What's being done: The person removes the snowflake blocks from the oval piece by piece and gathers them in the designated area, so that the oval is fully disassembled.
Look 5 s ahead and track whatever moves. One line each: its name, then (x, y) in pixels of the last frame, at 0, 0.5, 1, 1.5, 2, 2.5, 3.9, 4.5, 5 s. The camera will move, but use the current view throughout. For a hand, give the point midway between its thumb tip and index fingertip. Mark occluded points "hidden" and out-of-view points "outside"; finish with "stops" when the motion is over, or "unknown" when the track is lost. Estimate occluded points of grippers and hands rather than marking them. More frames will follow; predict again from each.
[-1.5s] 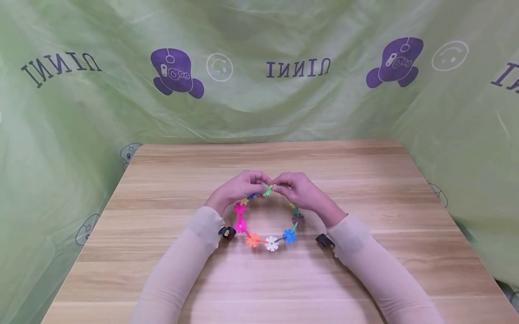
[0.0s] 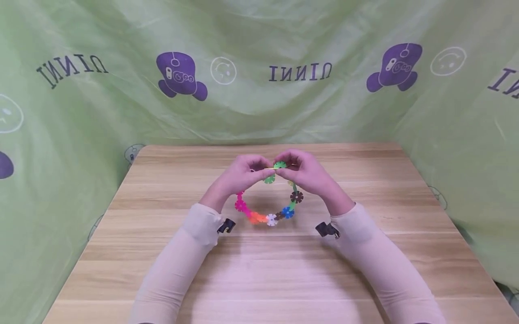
ring of colorful snowflake blocks: (269, 195) (274, 197) (272, 197) (274, 197) (278, 196) (278, 195) (280, 195) stops
yellow snowflake block: (275, 169) (275, 169) (273, 173) (270, 174) (264, 173) (245, 164) hidden hidden hidden
left hand: (274, 172) (274, 172) (273, 175) (271, 176) (263, 175) (247, 166) (260, 165) (277, 174) (283, 177)

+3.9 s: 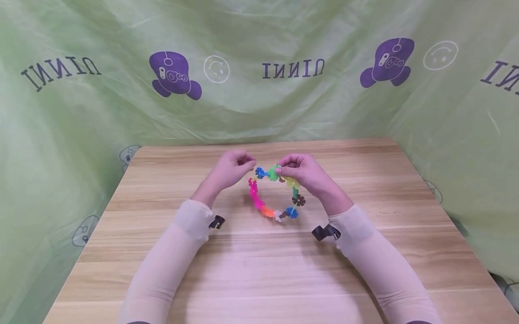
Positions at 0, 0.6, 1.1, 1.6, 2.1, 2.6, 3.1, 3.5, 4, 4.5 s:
light green snowflake block: (277, 168) (276, 169) (273, 171) (271, 170) (268, 168) (266, 172) stops
yellow snowflake block: (291, 181) (290, 182) (288, 181) (285, 179) (286, 169) stops
left hand: (255, 164) (272, 172) (278, 175) (275, 171) (270, 170) (272, 175) stops

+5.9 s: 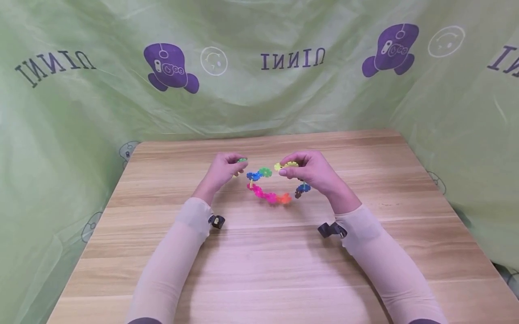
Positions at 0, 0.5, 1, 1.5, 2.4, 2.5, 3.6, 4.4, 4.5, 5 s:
light green snowflake block: (242, 161) (241, 167) (238, 172) stops
yellow snowflake block: (278, 167) (278, 169) (275, 171) (275, 170) (275, 170) (275, 170) (270, 172) (267, 167) stops
yellow snowflake block: (290, 164) (290, 166) (287, 168) (287, 168) (288, 166) (287, 166) (282, 168) (276, 166) stops
left hand: (247, 162) (242, 165) (240, 168) (237, 166) (249, 164) (253, 164) (275, 176) (270, 170) stops

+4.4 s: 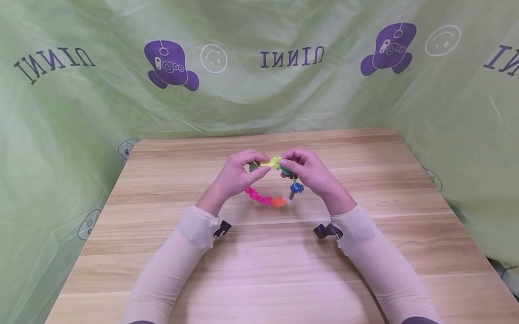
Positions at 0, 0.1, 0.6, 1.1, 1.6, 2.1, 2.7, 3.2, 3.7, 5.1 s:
yellow snowflake block: (267, 164) (267, 164) (268, 165) (269, 164) (268, 163) (268, 164) (271, 163) (249, 153) (244, 166) hidden
left hand: (270, 167) (271, 167) (274, 167) (274, 167) (274, 166) (273, 167) (272, 164) (253, 154) (246, 160) (276, 169)

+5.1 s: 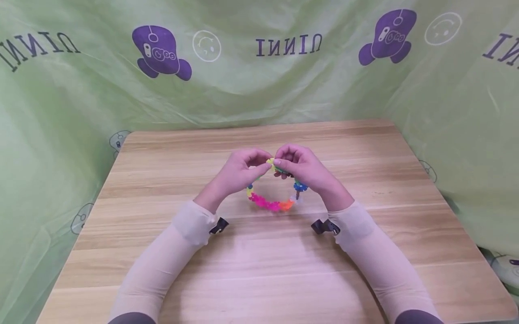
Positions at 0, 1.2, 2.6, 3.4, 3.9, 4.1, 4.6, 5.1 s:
yellow snowflake block: (272, 163) (261, 164) (241, 153) stops
teal green snowflake block: (279, 168) (273, 165) (278, 165) (277, 168) (273, 169) (271, 170) stops
left hand: (273, 163) (266, 165) (242, 149) (235, 155) (252, 164) (259, 165) (273, 169) (275, 170)

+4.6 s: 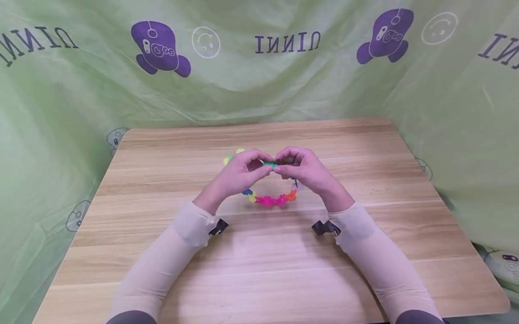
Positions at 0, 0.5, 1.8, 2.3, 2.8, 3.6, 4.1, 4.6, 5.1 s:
teal green snowflake block: (269, 164) (268, 164) (270, 163) (270, 163) (270, 163) (259, 154) (244, 151) (237, 160) (237, 167)
left hand: (272, 166) (274, 167) (272, 166) (271, 167) (271, 167) (262, 156) (249, 152) (239, 161) (235, 163)

